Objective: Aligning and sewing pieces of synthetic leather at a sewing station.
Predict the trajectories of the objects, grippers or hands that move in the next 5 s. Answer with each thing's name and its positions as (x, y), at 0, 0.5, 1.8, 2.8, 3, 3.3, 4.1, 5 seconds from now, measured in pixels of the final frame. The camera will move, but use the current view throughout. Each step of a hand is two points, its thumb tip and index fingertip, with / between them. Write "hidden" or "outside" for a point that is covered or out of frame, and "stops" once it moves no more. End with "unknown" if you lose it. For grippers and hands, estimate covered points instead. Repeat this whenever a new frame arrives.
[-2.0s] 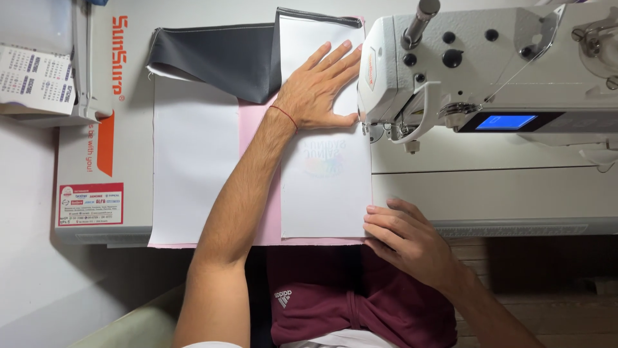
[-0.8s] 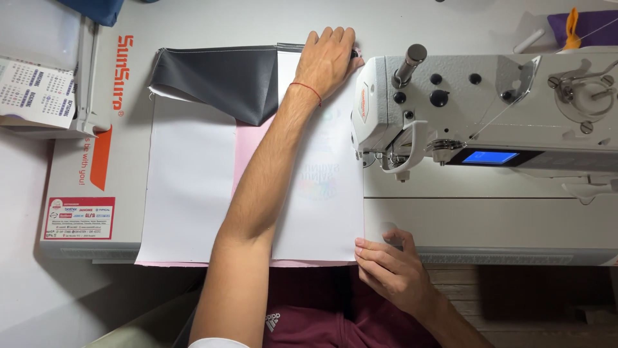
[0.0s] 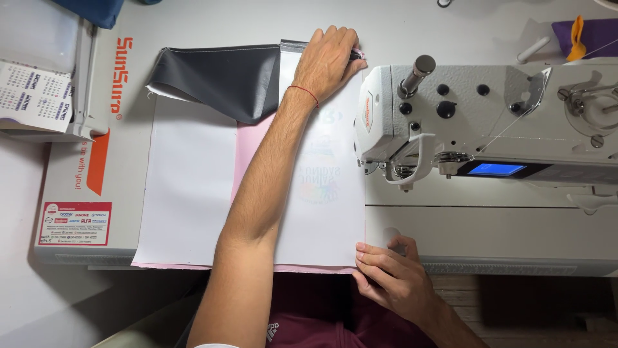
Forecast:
white, pink and black synthetic leather piece: (255, 159) (254, 158) (256, 144) (252, 132) (253, 130) stops
left hand: (369, 61)/(354, 49) (370, 57)/(353, 45) (368, 45)/(353, 34) (362, 35)/(347, 22) (362, 34)/(347, 21) (361, 31)/(347, 18) stops
right hand: (355, 274)/(355, 267) (353, 274)/(357, 269) (355, 262)/(357, 252) (352, 250)/(355, 234) (350, 251)/(356, 232) (355, 244)/(356, 229) (362, 235)/(356, 225) (361, 239)/(356, 225)

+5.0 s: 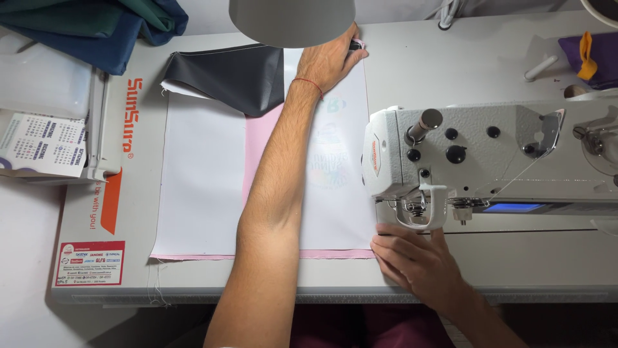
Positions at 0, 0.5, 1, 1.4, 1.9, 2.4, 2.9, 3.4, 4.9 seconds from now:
white, pink and black synthetic leather piece: (265, 150) (263, 149) (262, 147) (261, 147) (261, 140) (267, 153) (259, 151) (262, 141) (267, 129)
left hand: (365, 51)/(353, 37) (365, 49)/(352, 35) (365, 46)/(352, 33) (363, 44)/(350, 28) (364, 39)/(350, 28) (358, 70)/(361, 52) (352, 232)/(362, 174) (355, 235)/(363, 173) (361, 220)/(366, 159)
right hand: (377, 262)/(371, 248) (377, 270)/(372, 246) (377, 266)/(374, 241) (376, 262)/(372, 240) (375, 258)/(370, 237) (378, 261)/(371, 239) (375, 257)/(369, 234) (367, 259)/(371, 229) (367, 249)/(373, 216)

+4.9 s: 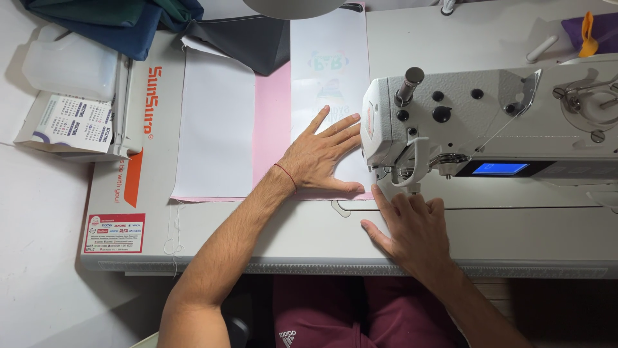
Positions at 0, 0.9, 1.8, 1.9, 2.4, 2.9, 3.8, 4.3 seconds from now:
white, pink and black synthetic leather piece: (274, 103) (274, 96) (273, 91) stops
left hand: (362, 190)/(368, 135) (361, 182)/(368, 127) (359, 176)/(366, 119) (359, 176)/(366, 118) (359, 172)/(365, 115) (359, 170)/(367, 111) stops
right hand: (367, 218)/(374, 187) (361, 215)/(374, 177) (534, 202)/(562, 190) (567, 203)/(596, 192) (577, 209)/(599, 194) (574, 213)/(589, 201) (561, 209)/(572, 199) (561, 217)/(596, 201)

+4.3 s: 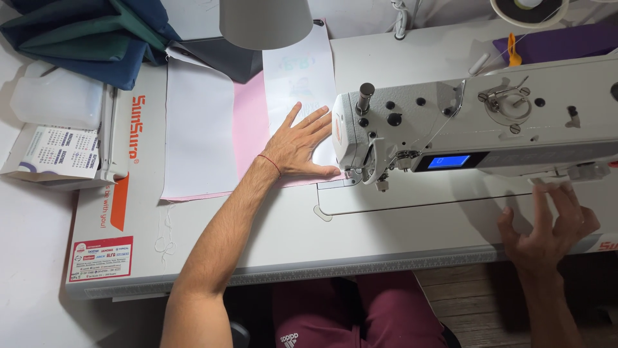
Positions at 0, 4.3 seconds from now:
white, pink and black synthetic leather piece: (253, 110) (194, 167)
left hand: (337, 175)/(339, 122) outside/(486, 325)

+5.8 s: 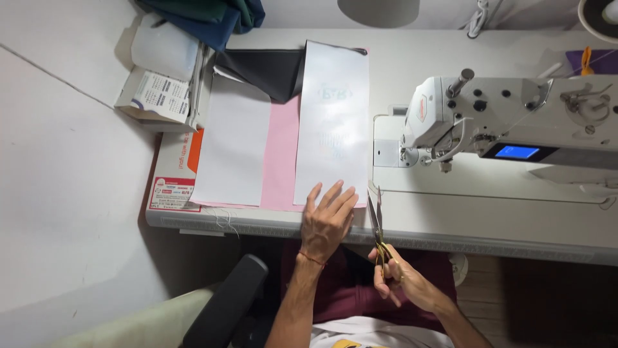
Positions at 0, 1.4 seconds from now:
gold-handled scissors: (380, 236) (495, 188)
left hand: (352, 205)/(356, 194) (331, 118)/(301, 98)
right hand: (399, 258)/(368, 256) (473, 224)/(475, 205)

